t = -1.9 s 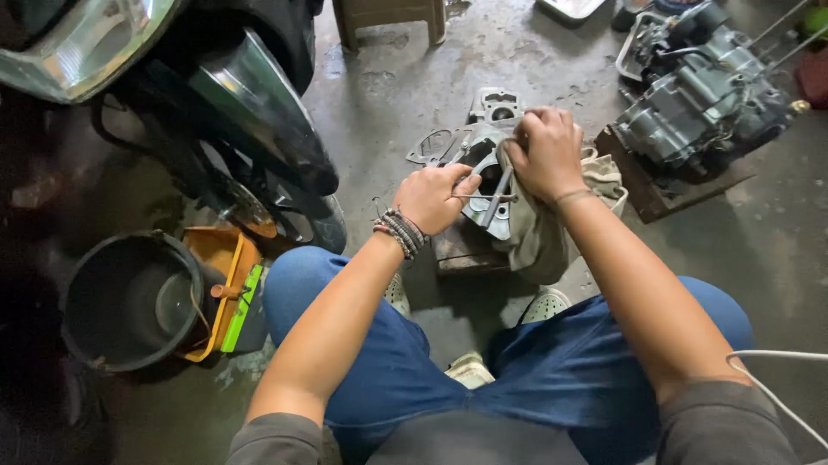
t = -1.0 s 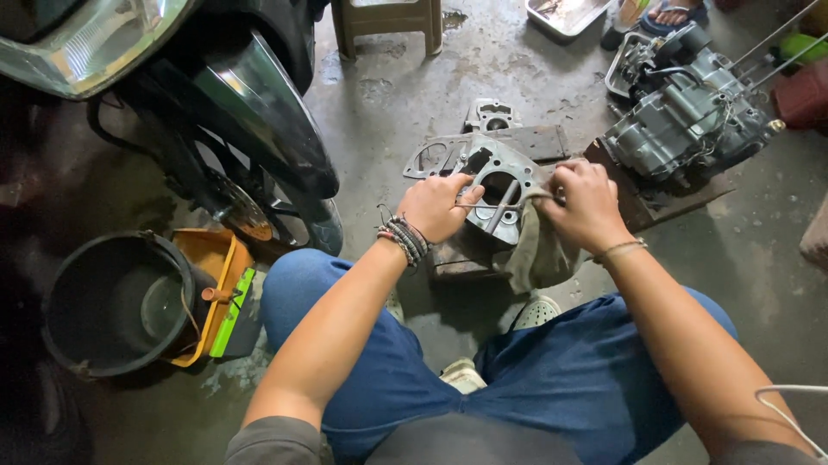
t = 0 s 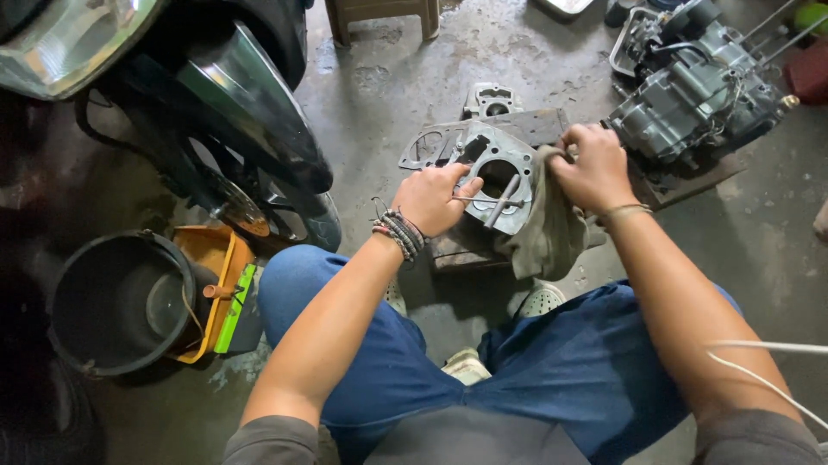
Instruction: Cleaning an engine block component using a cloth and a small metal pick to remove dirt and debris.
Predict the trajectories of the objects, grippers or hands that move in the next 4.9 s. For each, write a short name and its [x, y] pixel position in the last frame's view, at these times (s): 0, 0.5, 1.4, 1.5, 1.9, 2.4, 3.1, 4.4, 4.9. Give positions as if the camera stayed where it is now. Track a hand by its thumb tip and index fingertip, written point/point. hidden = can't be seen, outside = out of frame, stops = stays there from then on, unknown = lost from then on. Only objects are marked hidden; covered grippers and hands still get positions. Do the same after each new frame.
beige cloth rag: [550, 226] [547, 237] [589, 191] [553, 226] [589, 192] [563, 219] [569, 213] [550, 176] [548, 173]
T-handle metal pick: [492, 201] [486, 198] [478, 193] [476, 187] [467, 161] [470, 166] [470, 151] [426, 134] [430, 134]
silver engine cylinder block: [495, 178] [499, 177] [497, 174] [498, 176] [494, 177] [498, 177] [491, 173] [471, 152] [475, 147]
left hand: [479, 181]/[467, 173] [477, 178]/[468, 170] [476, 178]/[469, 173] [473, 175]/[469, 173] [465, 174]/[460, 186] [472, 169]/[469, 180] [468, 164]/[463, 186] [433, 155]/[438, 185] [435, 155]/[439, 184]
right hand: [555, 161]/[563, 153] [544, 196]/[550, 183] [508, 222]/[512, 209] [526, 217]/[528, 204] [510, 218]/[515, 205] [525, 225]/[530, 209] [506, 202]/[512, 185] [456, 240]/[454, 186] [458, 238]/[452, 194]

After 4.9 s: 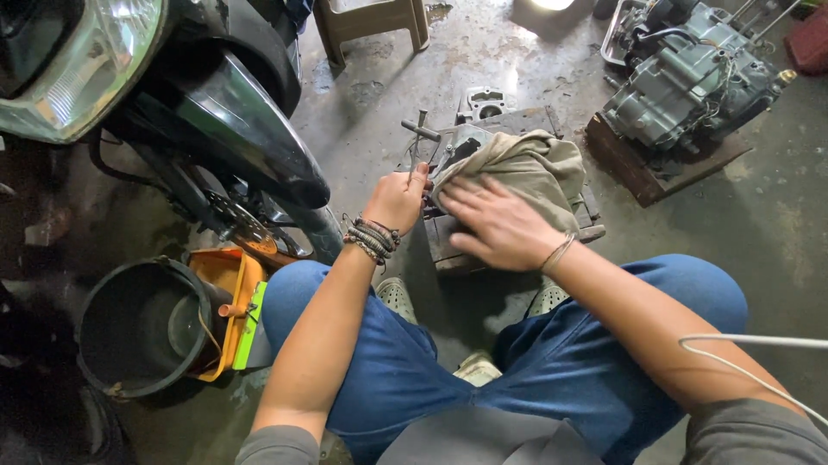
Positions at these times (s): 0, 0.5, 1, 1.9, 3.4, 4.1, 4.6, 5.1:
beige cloth rag: [533, 171] [530, 172] [530, 172] [531, 174] [527, 190] [531, 177] [519, 197] [518, 203]
T-handle metal pick: [417, 142] [422, 143] [427, 146] [430, 148] [433, 149] [437, 149] stops
silver engine cylinder block: [462, 151] [458, 151] [457, 151] [463, 165] [471, 169] [458, 147] [455, 168] [483, 177]
left hand: [422, 162]/[431, 189] [426, 166]/[431, 193] [427, 169]/[433, 193] [429, 169]/[428, 200] [433, 170]/[432, 199] stops
right hand: [450, 241]/[442, 199] [455, 243]/[445, 194] [458, 239]/[450, 187] [463, 275]/[464, 201] [475, 191]/[505, 137] [445, 256]/[440, 183] [459, 193]/[481, 141] [513, 218]/[535, 166]

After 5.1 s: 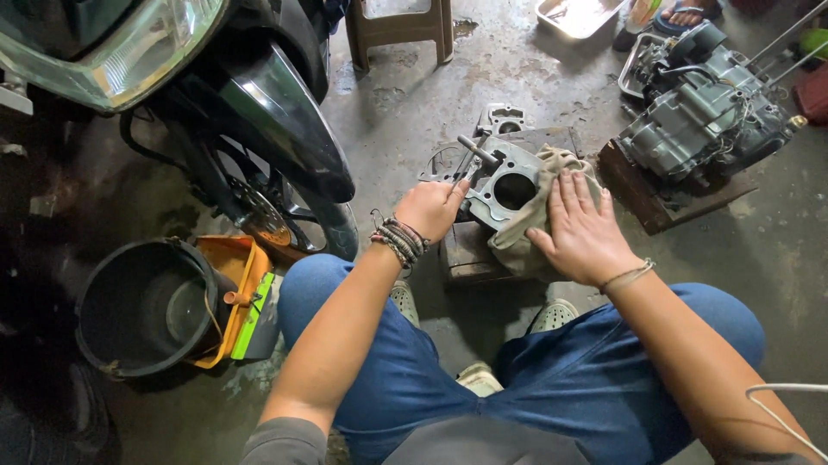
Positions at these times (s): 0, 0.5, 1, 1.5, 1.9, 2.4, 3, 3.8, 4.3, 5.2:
beige cloth rag: [537, 217] [556, 198] [565, 189] [547, 195] [552, 195] [555, 187] [557, 188] [563, 188] [562, 191] [532, 206]
silver engine cylinder block: [507, 189] [495, 182] [477, 168] [504, 186] [504, 191] [508, 186] [500, 182] [488, 171] [483, 173] [498, 178]
right hand: [531, 231]/[557, 183] [484, 294]/[504, 220] [477, 214]/[501, 161] [509, 262]/[545, 199] [507, 264]/[543, 210] [510, 254]/[549, 199] [490, 268]/[525, 204] [470, 252]/[496, 188] [473, 244]/[500, 184] [515, 203]/[550, 160]

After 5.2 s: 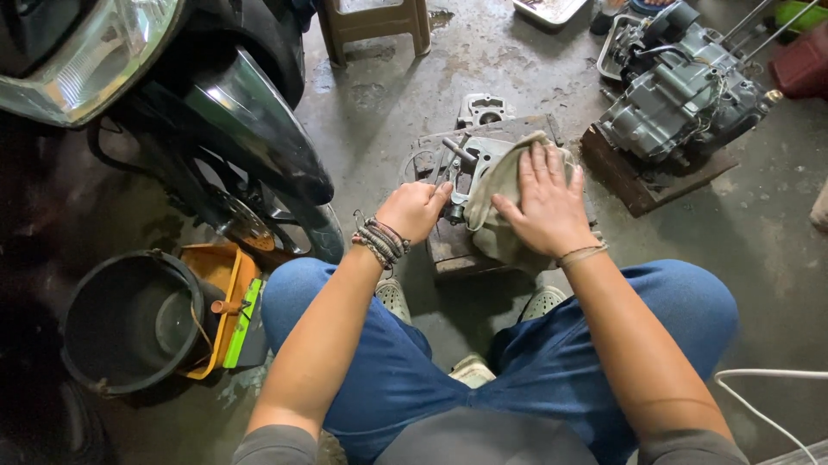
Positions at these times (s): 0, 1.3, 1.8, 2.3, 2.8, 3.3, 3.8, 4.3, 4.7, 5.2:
beige cloth rag: [511, 200] [540, 193] [538, 185] [524, 191] [529, 192] [526, 182] [528, 189] [525, 201] [521, 206] [546, 193]
silver engine cylinder block: [475, 174] [477, 163] [455, 176] [449, 179] [463, 174] [462, 175] [468, 180] [476, 184] [486, 179] [478, 178]
right hand: [493, 198]/[526, 154] [448, 256]/[477, 192] [446, 196]/[471, 152] [463, 218]/[492, 166] [466, 220]/[493, 203] [469, 225]/[485, 193] [502, 186]/[508, 202] [501, 190]/[511, 153] [520, 161]/[514, 146] [460, 205]/[479, 164]

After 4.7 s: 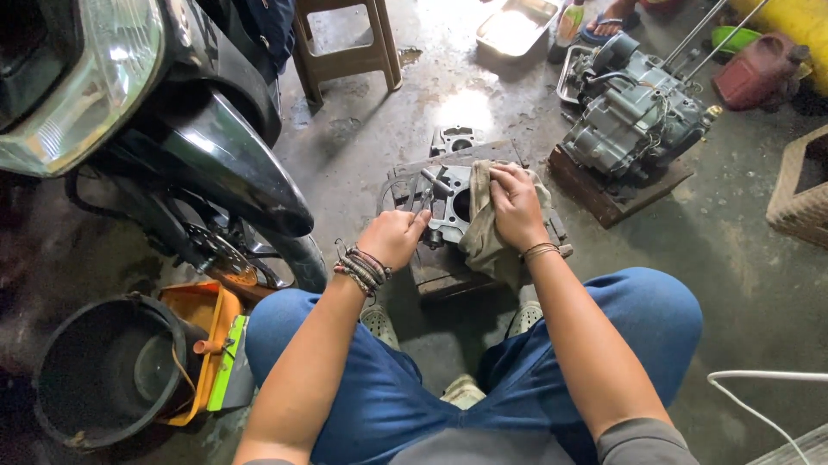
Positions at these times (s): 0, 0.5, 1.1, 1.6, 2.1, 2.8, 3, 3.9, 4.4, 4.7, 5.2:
beige cloth rag: [495, 226] [517, 213] [496, 219] [552, 200] [516, 204] stops
T-handle metal pick: [431, 191] [437, 197] [429, 197] [414, 185] [487, 216] [579, 210] [536, 218] [596, 226] [599, 236] [601, 239] [598, 243]
silver engine cylinder block: [454, 204] [447, 204] [467, 204] [463, 212] [506, 206] [506, 206] [506, 206] [476, 207] stops
left hand: [427, 212]/[414, 240] [430, 218]/[414, 242] [423, 216]/[408, 244] [423, 205]/[435, 224] [466, 221]/[460, 215] [495, 220]/[486, 216] [485, 215]/[481, 213] [469, 261]/[470, 233] stops
right hand: [490, 184]/[484, 171] [437, 229]/[453, 190] [493, 229]/[504, 230] [606, 179]/[599, 164] [530, 228]/[526, 221] [516, 225]/[511, 214] [518, 227]/[505, 212] [523, 239]/[509, 232] [523, 242]/[508, 234] stops

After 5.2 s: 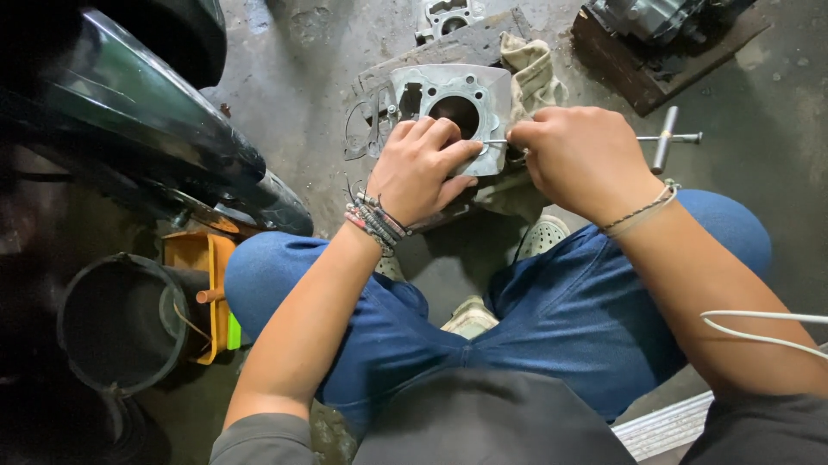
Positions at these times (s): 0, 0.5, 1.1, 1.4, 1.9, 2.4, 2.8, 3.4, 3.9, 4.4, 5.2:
T-handle metal pick: [646, 138] [642, 166] [642, 188] stops

